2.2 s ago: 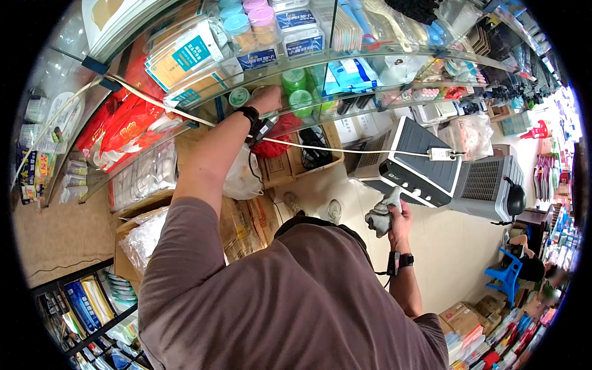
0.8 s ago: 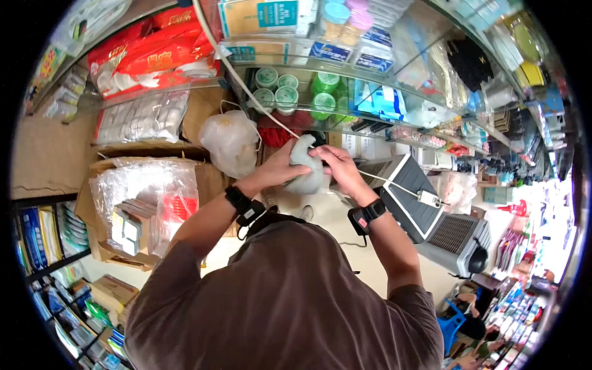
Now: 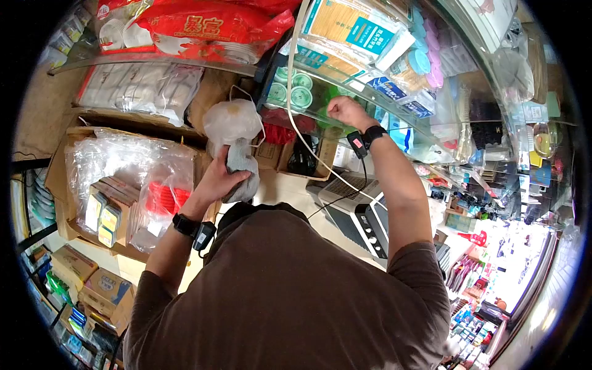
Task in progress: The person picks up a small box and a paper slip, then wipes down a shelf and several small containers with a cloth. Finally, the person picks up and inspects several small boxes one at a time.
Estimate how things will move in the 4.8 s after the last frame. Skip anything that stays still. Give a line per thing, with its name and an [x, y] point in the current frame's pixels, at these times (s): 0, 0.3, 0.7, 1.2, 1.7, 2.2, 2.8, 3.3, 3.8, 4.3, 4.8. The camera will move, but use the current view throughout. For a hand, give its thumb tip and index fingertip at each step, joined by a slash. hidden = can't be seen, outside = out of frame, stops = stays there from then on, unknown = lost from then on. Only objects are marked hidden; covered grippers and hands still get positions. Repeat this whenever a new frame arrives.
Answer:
grey cloth: [241, 172] [242, 166] [240, 166] [247, 168] [239, 170] [237, 170] [245, 169] [240, 175] [240, 176] [238, 178] [255, 175]
left hand: [247, 175]/[237, 143] [248, 169]/[239, 138] [245, 168]/[235, 141] [253, 170]/[246, 141] [245, 171]/[235, 142] [243, 173]/[234, 145] [251, 172]/[244, 142] [246, 177]/[236, 149] [247, 179]/[239, 151] [244, 180]/[235, 155] [262, 171]/[252, 146]
right hand: [330, 115]/[331, 112] [331, 115]/[331, 112] [341, 108]/[343, 108] [333, 115]/[333, 113] [333, 115]/[334, 114] [332, 113]/[334, 112] [339, 114]/[338, 100] [344, 118]/[338, 108] [347, 118]/[341, 111] [356, 112]/[348, 108] [366, 161]/[362, 157]

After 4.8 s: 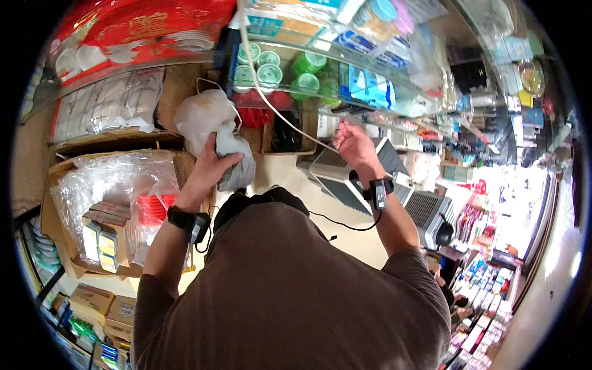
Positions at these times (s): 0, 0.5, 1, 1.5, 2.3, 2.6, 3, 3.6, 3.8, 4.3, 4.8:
grey cloth: [235, 161] [311, 157] [370, 195] [381, 213] [401, 222] [400, 205] [389, 199] [394, 211] [388, 215] [379, 225] [374, 245]
left hand: [241, 155]/[227, 133] [324, 150]/[316, 132] [382, 187]/[372, 177] [389, 207]/[380, 194] [383, 191]/[377, 187] [348, 193]/[340, 188] [295, 209]/[286, 204] [159, 261]/[156, 259] [134, 262]/[122, 271] [123, 267]/[101, 268] [117, 264]/[99, 263]
right hand: [348, 123]/[344, 120] [363, 184]/[361, 177] [388, 205]/[383, 188] [396, 211]/[390, 206] [407, 220]/[409, 218] [406, 201]/[407, 203] [398, 192]/[398, 197] [401, 212]/[400, 209] [397, 217]/[396, 212] [392, 227]/[387, 221] [388, 241]/[377, 236]

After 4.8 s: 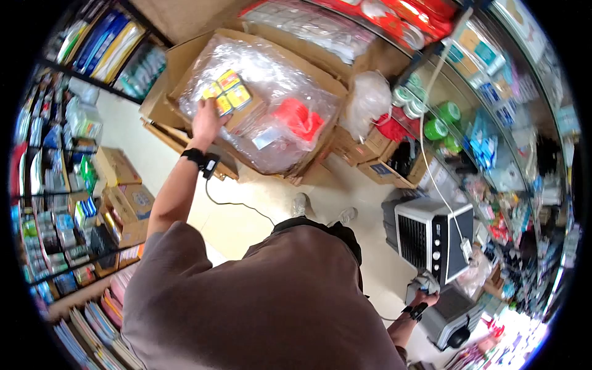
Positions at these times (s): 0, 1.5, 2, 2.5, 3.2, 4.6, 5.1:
grey cloth: [425, 284] [461, 269] [461, 269] [461, 269] hidden hidden hidden
small yellow-label box: [222, 105] [409, 176] [433, 190] [414, 169] [395, 146] [461, 112] [456, 107]
small yellow-label box: hidden hidden [221, 110] [221, 110] [221, 110] [418, 118] [393, 114]
left hand: [227, 116]/[214, 100] [409, 187]/[401, 165] [439, 205]/[436, 174] [413, 168]/[410, 166] [281, 109]/[275, 103] [421, 130]/[415, 107] [399, 126]/[390, 106]
right hand: [437, 286]/[432, 276] [460, 235]/[459, 232] [446, 187]/[440, 184] [415, 171]/[417, 161] [390, 157]/[399, 137] [460, 119]/[462, 112] [454, 115]/[460, 110]

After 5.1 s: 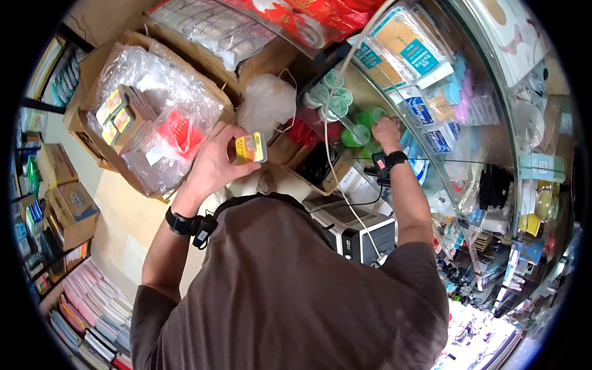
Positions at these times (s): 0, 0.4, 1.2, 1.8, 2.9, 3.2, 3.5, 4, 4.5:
small yellow-label box: [249, 148] [237, 154] [285, 170] [295, 166] [389, 126] [391, 125] hidden hidden hidden
left hand: [254, 164]/[245, 139] [242, 170]/[232, 144] [285, 180]/[289, 154] [288, 154]/[293, 141] [211, 151]/[212, 147] [206, 147]/[209, 142] [177, 142]/[179, 139] [113, 117]/[102, 103] [116, 110]/[109, 95]
right hand: [375, 126]/[385, 119] [374, 120]/[385, 115] [297, 171]/[302, 156] [301, 184]/[300, 165] [373, 131]/[386, 126] [375, 124]/[377, 123] [381, 125]/[389, 123] [327, 160]/[330, 149] [309, 187]/[309, 178]

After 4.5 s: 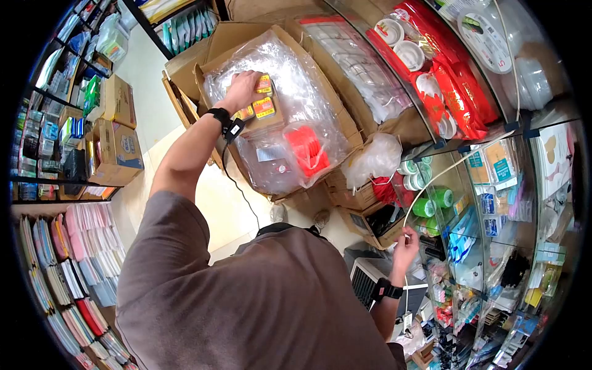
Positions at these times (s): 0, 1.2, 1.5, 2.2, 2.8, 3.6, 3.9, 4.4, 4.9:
small yellow-label box: [242, 88] [395, 212] [409, 222] [452, 211] [460, 208] [452, 215] stops
small yellow-label box: hidden [248, 111] [248, 111] [248, 111] [248, 111] [246, 108] [246, 109] [243, 109] [325, 155]
left hand: [263, 95]/[261, 76] [390, 223]/[402, 196] [402, 230]/[416, 205] [384, 200]/[385, 190] [365, 189]/[363, 181] [254, 116]/[239, 99] [247, 121]/[239, 101] [245, 119]/[236, 104] [325, 171]/[325, 144]
right hand: [402, 236]/[405, 229] [404, 219]/[406, 208] [407, 238]/[418, 224] [447, 213]/[453, 211] [454, 210]/[453, 209] [431, 223]/[431, 222] [414, 227]/[415, 225] [399, 223]/[402, 221] [384, 206]/[382, 203]

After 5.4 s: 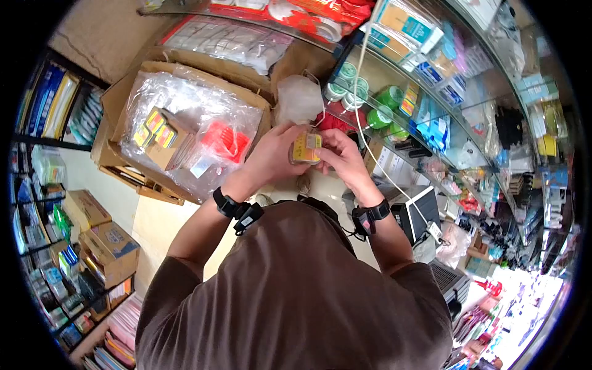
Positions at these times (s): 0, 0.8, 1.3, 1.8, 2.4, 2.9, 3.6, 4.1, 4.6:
small yellow-label box: [307, 148] [403, 126] [404, 107] [403, 112] [406, 112] [408, 104] [406, 102] [406, 103] hidden
small yellow-label box: [298, 153] [283, 144] [270, 145] [273, 143] [271, 147] [270, 149] [267, 152] stops
left hand: [307, 165]/[308, 129] [285, 153]/[281, 133] [274, 155]/[267, 138] [277, 154]/[270, 137] [275, 157]/[268, 142] [274, 159]/[267, 144] [272, 161]/[263, 146] stops
right hand: [317, 150]/[318, 141] [400, 126]/[407, 119] [400, 106]/[406, 99] [403, 112]/[406, 105] [397, 111]/[406, 106] [399, 102]/[410, 99] [403, 108]/[408, 98] [403, 103]/[407, 94] [399, 96]/[403, 93]

